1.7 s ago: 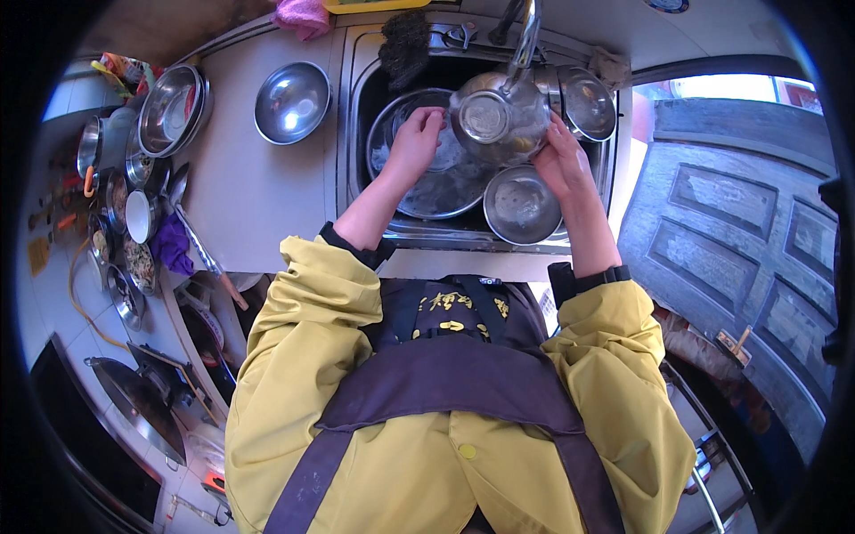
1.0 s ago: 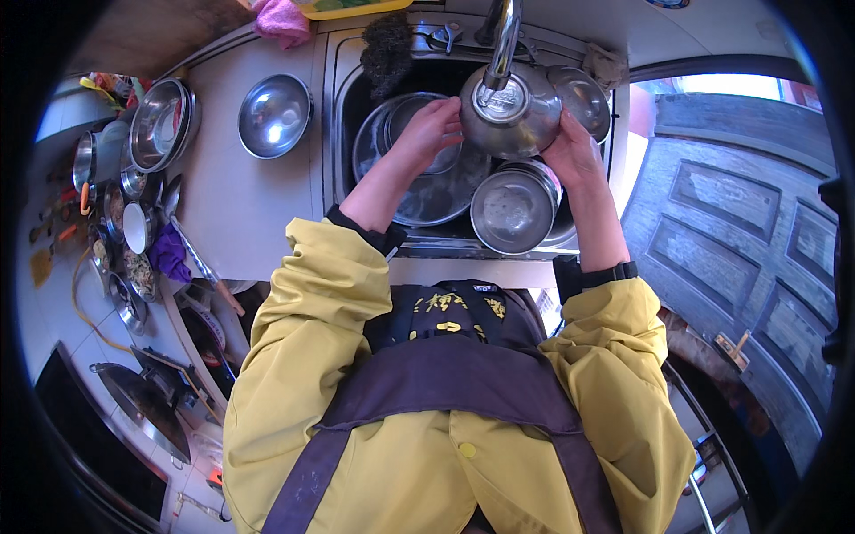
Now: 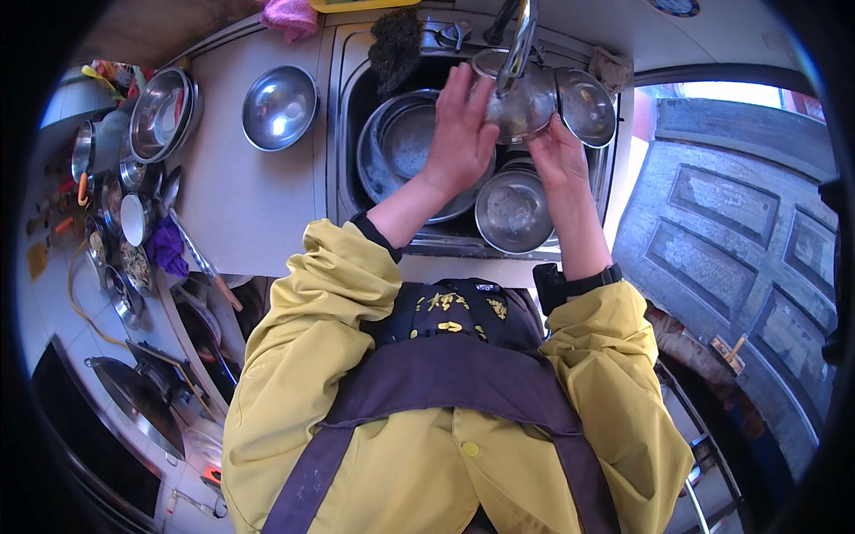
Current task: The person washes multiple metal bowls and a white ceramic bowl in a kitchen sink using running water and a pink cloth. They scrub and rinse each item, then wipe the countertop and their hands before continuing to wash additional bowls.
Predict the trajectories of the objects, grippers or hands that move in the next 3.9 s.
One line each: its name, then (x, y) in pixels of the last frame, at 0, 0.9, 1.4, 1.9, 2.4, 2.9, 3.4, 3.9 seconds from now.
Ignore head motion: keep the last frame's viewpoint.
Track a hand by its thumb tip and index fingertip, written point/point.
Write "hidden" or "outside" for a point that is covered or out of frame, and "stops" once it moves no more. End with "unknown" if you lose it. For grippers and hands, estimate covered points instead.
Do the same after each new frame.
stainless steel bowl: (516, 99) (485, 116) (459, 108) (454, 104) (466, 99) (457, 107) (466, 105) (460, 111)
left hand: (499, 125)/(490, 83) (455, 68)/(470, 81) (463, 87)/(438, 86) (426, 112)/(426, 94) (442, 111)/(419, 89) (428, 104)/(426, 101) (444, 113)/(428, 104) (441, 121)/(425, 107)
right hand: (552, 112)/(546, 101) (530, 111)/(515, 102) (471, 123)/(473, 108) (477, 145)/(465, 128) (458, 159)/(450, 150) (473, 148)/(459, 133) (465, 165)/(454, 152) (467, 169)/(452, 152)

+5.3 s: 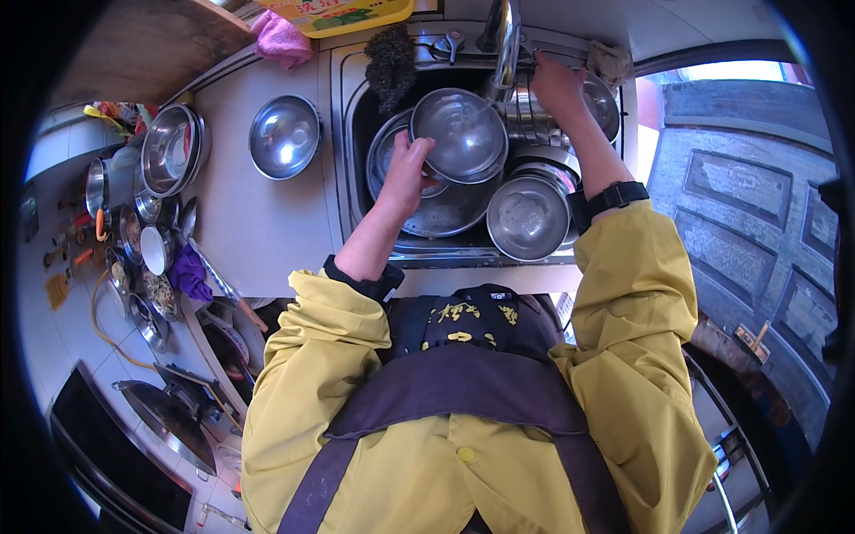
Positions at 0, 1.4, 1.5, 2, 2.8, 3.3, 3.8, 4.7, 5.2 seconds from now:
stainless steel bowl: (458, 135) (453, 127) (454, 135) (449, 125) (469, 117) (460, 121) (437, 147) (283, 127) (275, 136)
left hand: (429, 140)/(425, 131) (420, 130)/(422, 127) (420, 128)/(424, 129) (431, 133)/(418, 123) (445, 145)/(440, 109) (421, 148)/(420, 98) (400, 149)/(386, 114) (267, 160)/(263, 165) (277, 172)/(263, 175)
right hand: (537, 70)/(535, 57) (458, 190)/(440, 155) (481, 177)/(466, 155) (455, 185)/(437, 168) (526, 138)/(529, 103) (497, 137)/(504, 100) (479, 145)/(488, 105) (383, 143)/(389, 116) (431, 199)/(426, 190)

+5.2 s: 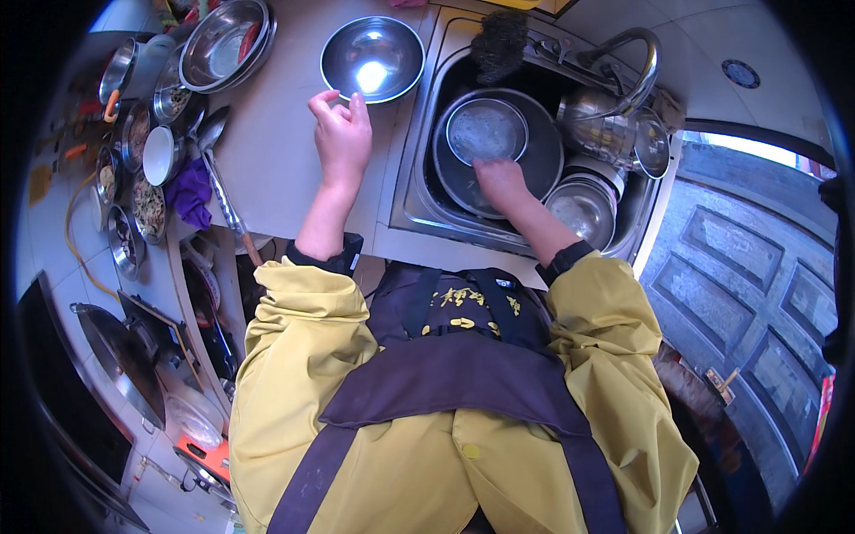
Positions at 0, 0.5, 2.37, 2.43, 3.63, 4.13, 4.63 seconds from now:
stainless steel bowl: (486, 132) (546, 132) (570, 116) (566, 114) (551, 116) (577, 122) (553, 102)
left hand: (360, 97)/(338, 96) (462, 111)/(463, 110) (519, 100)/(533, 111) (508, 95)/(524, 107) (502, 83)/(519, 95) (533, 90)/(545, 102) (495, 84)/(508, 89)
right hand: (483, 180)/(479, 170) (584, 141)/(573, 129) (618, 141)/(607, 123) (611, 136)/(600, 118) (600, 127)/(583, 118) (615, 139)/(602, 128) (601, 118)/(591, 105)

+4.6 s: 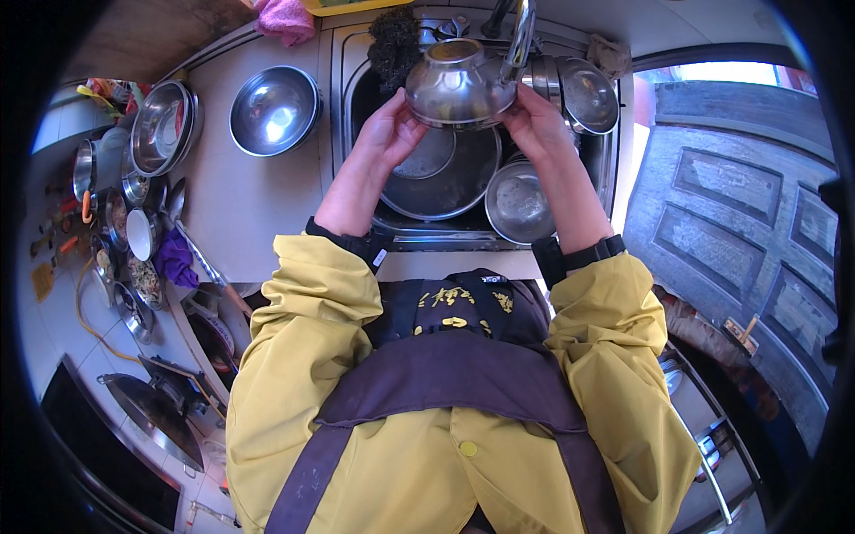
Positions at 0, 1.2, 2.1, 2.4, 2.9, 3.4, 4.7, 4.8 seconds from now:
stainless steel bowl: (461, 87) (491, 111) (505, 106) (479, 103) (466, 109) (454, 94) (446, 112) (455, 101)
left hand: (400, 89)/(415, 89) (446, 68)/(466, 74) (463, 75)/(464, 64) (428, 62)/(458, 79) (433, 101)/(432, 94) (437, 104)/(421, 89) (422, 101)/(420, 104) (422, 103)/(414, 98)
right hand: (520, 86)/(507, 76) (530, 136)/(519, 118) (535, 123)/(531, 107) (504, 139)/(503, 128) (488, 147)/(464, 129) (471, 151)/(455, 136) (472, 153)/(457, 139) (456, 159)/(445, 148)

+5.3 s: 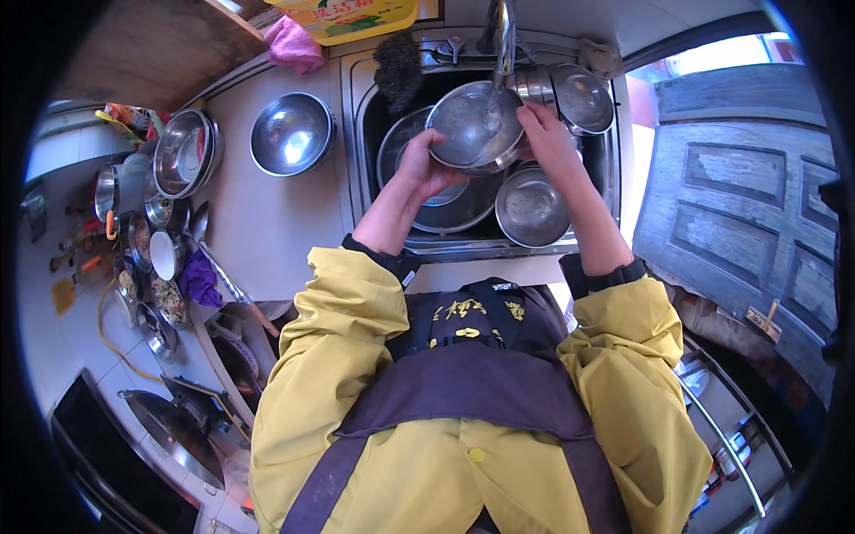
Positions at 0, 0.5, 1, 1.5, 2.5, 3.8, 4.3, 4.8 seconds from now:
stainless steel bowl: (476, 127) (441, 132) (399, 141) (296, 135) (283, 134) stops
stainless steel bowl: (433, 174) (433, 174) (433, 174) (433, 174) (423, 172) (510, 111) (497, 109) (496, 104)
left hand: (442, 136)/(456, 127) (402, 150)/(398, 114) (363, 150)/(349, 122) (261, 153)/(252, 145) (356, 163)/(352, 163) (451, 89)/(466, 95) (477, 62)/(474, 72) (520, 140)/(527, 105)
right hand: (523, 119)/(524, 103) (493, 145)/(480, 108) (455, 130)/(432, 99) (344, 117)/(347, 98) (458, 167)/(449, 162) (551, 113)/(535, 98) (519, 110)/(510, 96) (542, 111)/(534, 100)

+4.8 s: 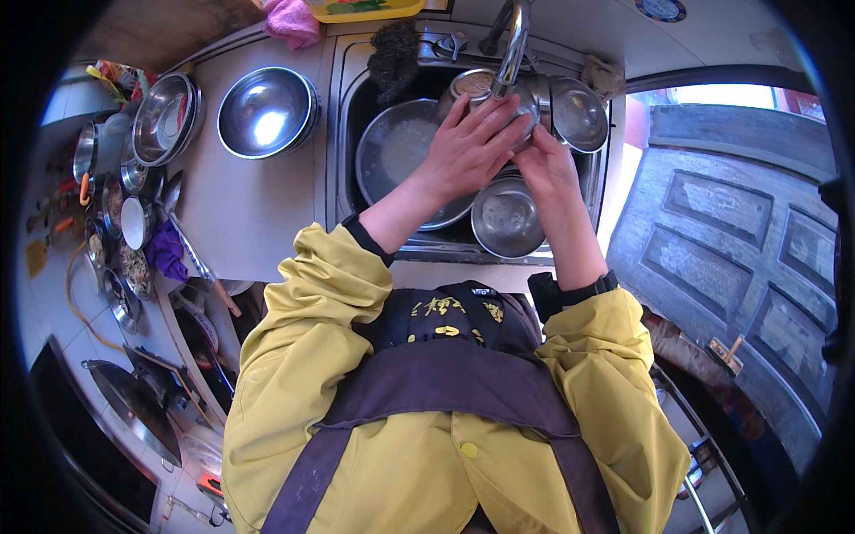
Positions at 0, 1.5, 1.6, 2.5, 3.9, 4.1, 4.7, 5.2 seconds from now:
stainless steel bowl: (489, 109) (493, 131) (486, 132) (488, 134) (460, 120) (466, 115) (456, 123) (468, 118)
left hand: (508, 149)/(522, 116) (456, 85)/(473, 96) (456, 85)/(472, 97) (444, 88)/(462, 91) (448, 125)/(429, 116) (445, 125)/(421, 106) (440, 114)/(436, 117) (443, 126)/(431, 118)
right hand: (536, 123)/(529, 110) (542, 137)/(528, 120) (535, 137)/(520, 120) (532, 131)/(523, 121) (475, 167)/(458, 148) (465, 174)/(449, 155) (476, 166)/(463, 154) (469, 174)/(462, 155)

